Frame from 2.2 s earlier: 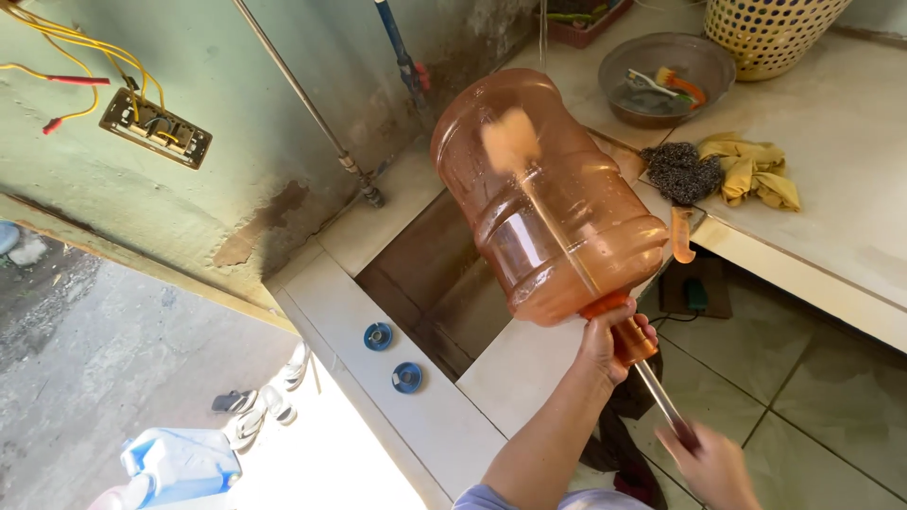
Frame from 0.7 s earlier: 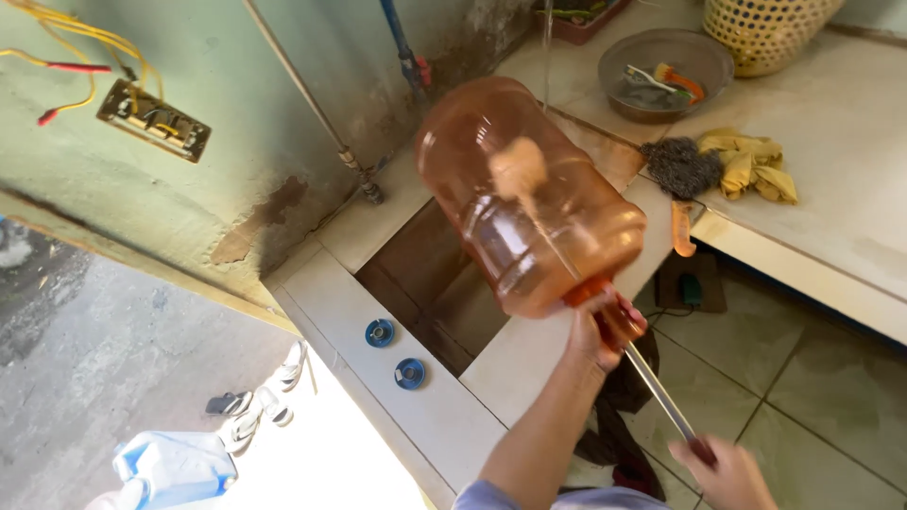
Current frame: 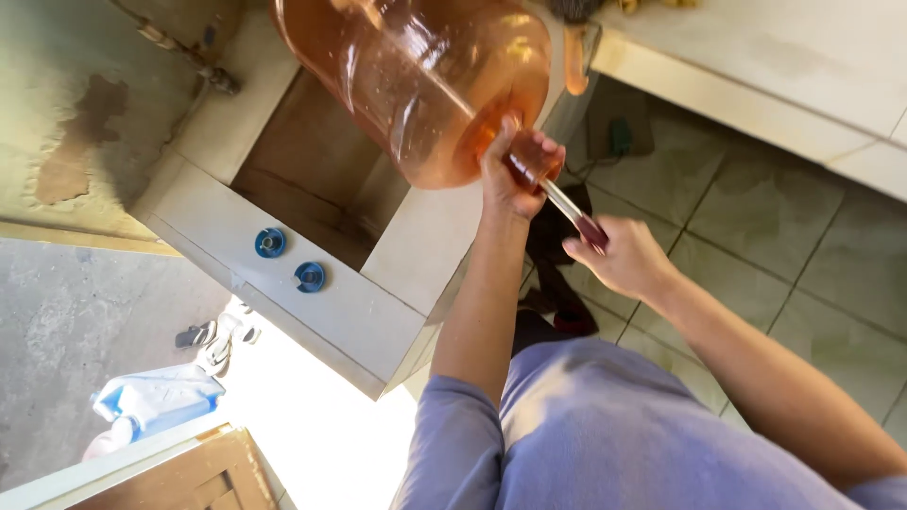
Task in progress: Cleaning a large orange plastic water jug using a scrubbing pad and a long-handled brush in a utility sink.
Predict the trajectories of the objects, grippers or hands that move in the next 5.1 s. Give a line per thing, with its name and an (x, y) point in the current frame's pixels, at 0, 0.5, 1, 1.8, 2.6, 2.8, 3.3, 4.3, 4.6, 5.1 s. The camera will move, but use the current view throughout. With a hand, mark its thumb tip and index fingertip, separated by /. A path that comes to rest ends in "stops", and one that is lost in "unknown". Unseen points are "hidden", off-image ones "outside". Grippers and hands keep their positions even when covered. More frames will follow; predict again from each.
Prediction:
large orange plastic water jug: (418, 71) (428, 95) (377, 65) (373, 14) (441, 42) (480, 15) (444, 34) (347, 41) (354, 37) (385, 9)
long-handled metal brush with sponge head: (489, 139) (509, 126) (546, 171) (521, 149) (583, 128) (591, 107) (513, 77) (457, 108) (442, 81) (469, 61)
left hand: (505, 122)/(524, 128) (507, 91)/(525, 109) (487, 106)/(509, 116) (483, 108)/(512, 106) (532, 98)/(563, 89) (570, 87)/(597, 81) (566, 98)/(581, 94) (458, 80)/(472, 90) (484, 82)/(495, 87) (508, 66)/(524, 64)
right hand: (568, 246)/(594, 249) (596, 232)/(621, 242) (662, 261)/(685, 262) (605, 264)/(616, 271) (713, 211)/(736, 210) (706, 205)/(713, 198) (644, 174)/(660, 167) (572, 199)/(600, 193) (557, 180)/(583, 177) (574, 146)/(593, 150)

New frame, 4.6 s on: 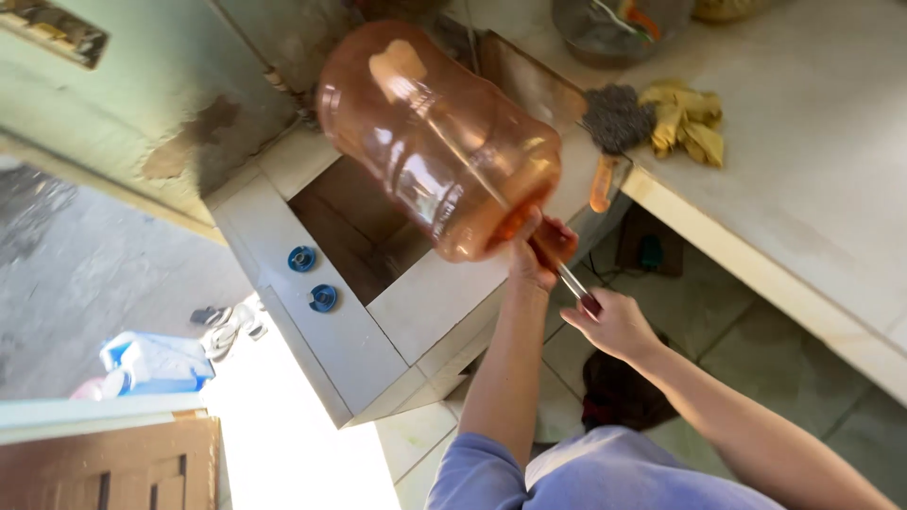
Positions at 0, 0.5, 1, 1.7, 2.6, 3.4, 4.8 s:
large orange plastic water jug: (442, 142) (471, 139) (464, 165) (470, 208) (492, 219) (441, 172) (468, 126)
long-handled metal brush with sponge head: (499, 195) (523, 196) (580, 261) (564, 250) (562, 271) (557, 279) (538, 213)
left hand: (532, 212)/(541, 217) (553, 214)/(567, 214) (530, 179)/(542, 188) (538, 193)/(550, 202) (552, 215)/(567, 232) (537, 233)/(542, 235) (551, 211)/(558, 218)
right hand: (565, 312)/(588, 318) (586, 294)/(602, 304) (651, 351)/(660, 368) (613, 314)/(640, 318) (585, 334)/(614, 339) (620, 384)/(635, 396) (581, 320)/(588, 337)

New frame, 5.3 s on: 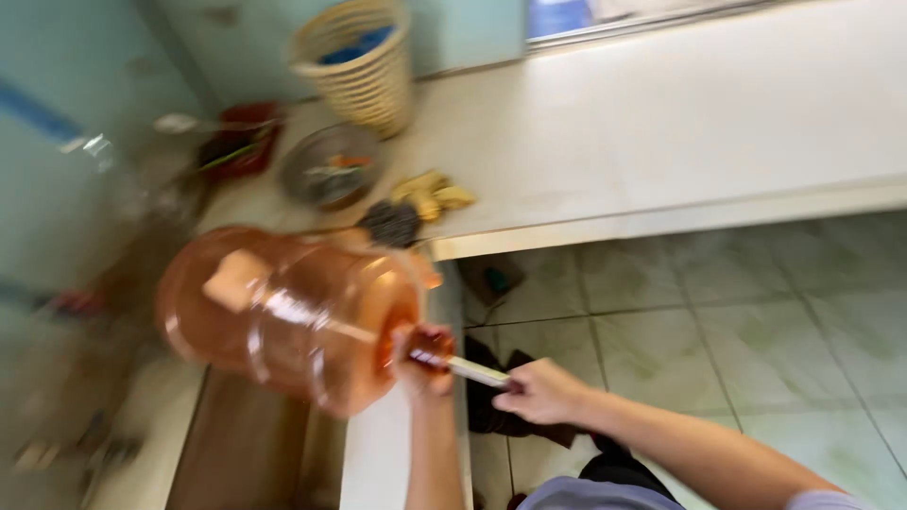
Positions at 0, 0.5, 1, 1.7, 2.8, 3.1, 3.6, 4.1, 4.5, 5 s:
large orange plastic water jug: (295, 319) (335, 277) (303, 314) (291, 319) (278, 319) (279, 319) (282, 325) (281, 323) (287, 317) (294, 317)
long-handled metal brush with sponge head: (385, 340) (423, 321) (426, 374) (436, 359) (419, 357) (423, 364) (425, 360) (412, 359) (409, 371) (395, 368)
left hand: (395, 332)/(412, 332) (421, 318)/(442, 314) (396, 341)/(415, 345) (397, 338)/(404, 337) (385, 333)/(387, 332) (371, 344)/(389, 341) (394, 334)/(398, 336) (391, 338)/(397, 338) (398, 341)/(402, 341) (404, 347)/(408, 345)
right hand: (500, 402)/(514, 400) (498, 410)/(527, 426) (499, 442)/(533, 464) (532, 403)/(561, 408) (511, 429)/(538, 438) (511, 434)/(545, 448) (522, 406)/(553, 414) (501, 424)/(529, 436) (484, 433)/(515, 447) (478, 433)/(508, 445)

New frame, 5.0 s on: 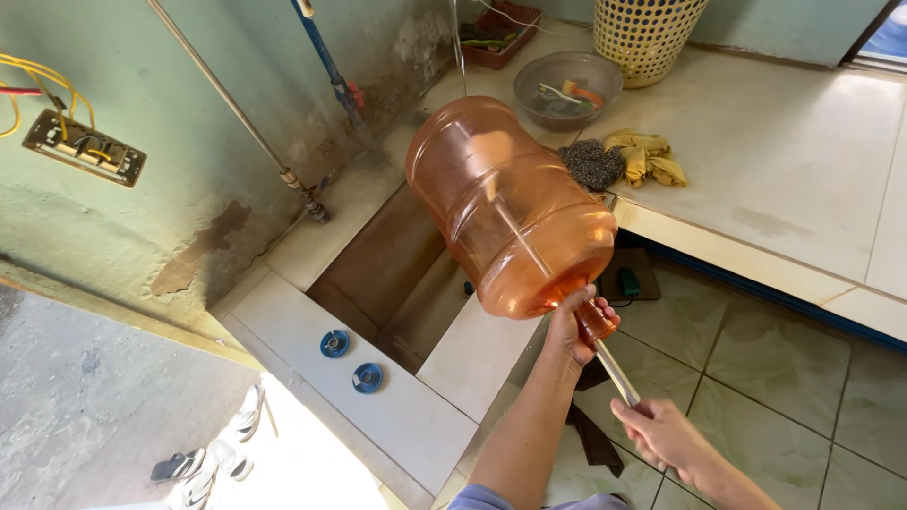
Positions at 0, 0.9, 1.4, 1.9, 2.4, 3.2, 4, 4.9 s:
large orange plastic water jug: (510, 207) (503, 206) (527, 198) (516, 202) (512, 210) (500, 204) (493, 201) (514, 204)
long-handled metal brush with sponge head: (567, 300) (591, 308) (608, 335) (642, 361) (683, 331) (622, 354) (624, 344) (643, 349)
left hand: (591, 287)/(591, 288) (594, 275)/(594, 277) (612, 280)/(603, 281) (606, 266)/(602, 271) (601, 256)/(598, 263) (585, 273)/(586, 273) (588, 250)/(589, 256) (598, 262)/(598, 267)
right hand: (614, 402)/(638, 432) (657, 407)/(681, 436) (635, 435)/(652, 470) (699, 480)/outside (839, 410)/(849, 421) (665, 466)/(695, 504) (686, 483)/outside (724, 458)/(758, 495)

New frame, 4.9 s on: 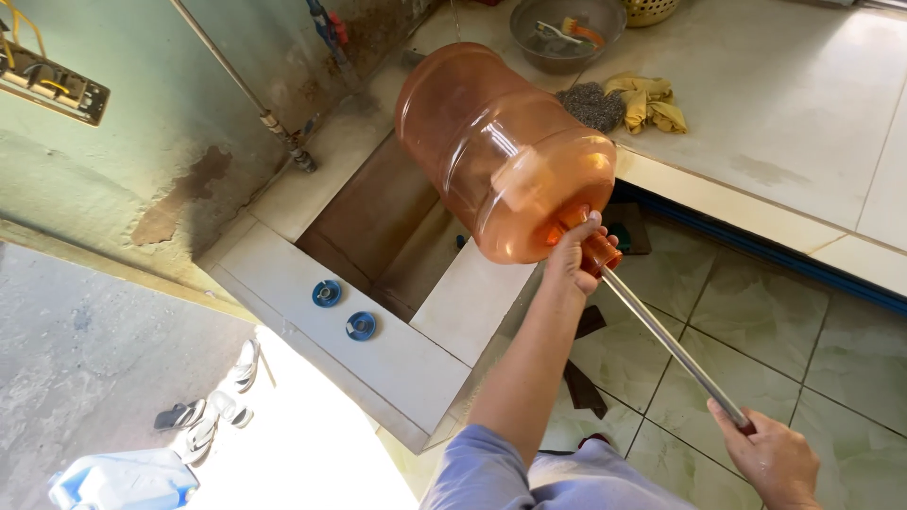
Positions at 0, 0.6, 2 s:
large orange plastic water jug: (506, 153) (488, 164) (496, 165)
long-handled metal brush with sponge head: (635, 305) (627, 308) (662, 315)
right hand: (709, 409)/(739, 443) (696, 418)/(722, 441) (793, 402)/(803, 416)

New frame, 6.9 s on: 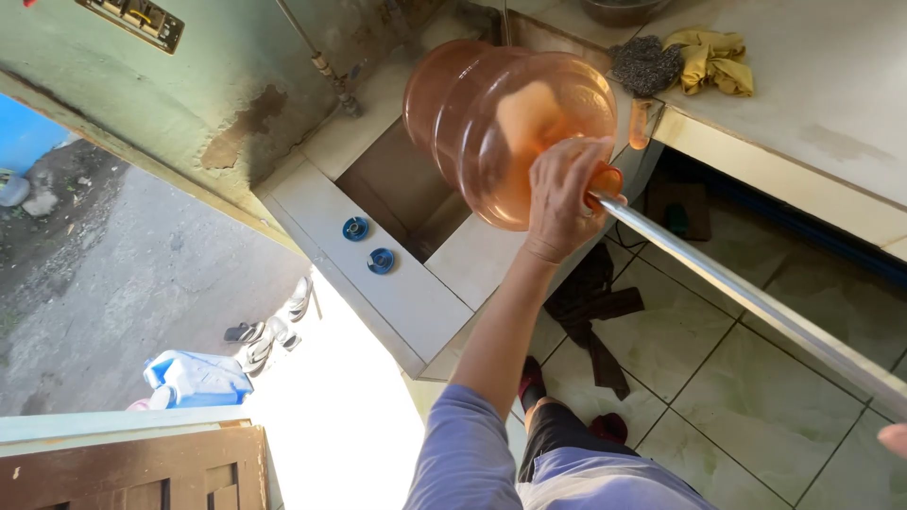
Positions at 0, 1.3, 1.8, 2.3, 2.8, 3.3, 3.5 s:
large orange plastic water jug: (510, 130) (516, 129) (506, 120) (482, 118) (462, 139) (457, 128) (483, 118)
long-handled metal brush with sponge head: hidden hidden (674, 212) (625, 219) (611, 315) (617, 275) (626, 301)
left hand: (613, 182)/(588, 145) (608, 181)/(613, 132) (587, 143)/(571, 121) (536, 185)/(499, 152) (500, 155)/(511, 165) (516, 145)/(537, 166) (502, 143)/(518, 148)

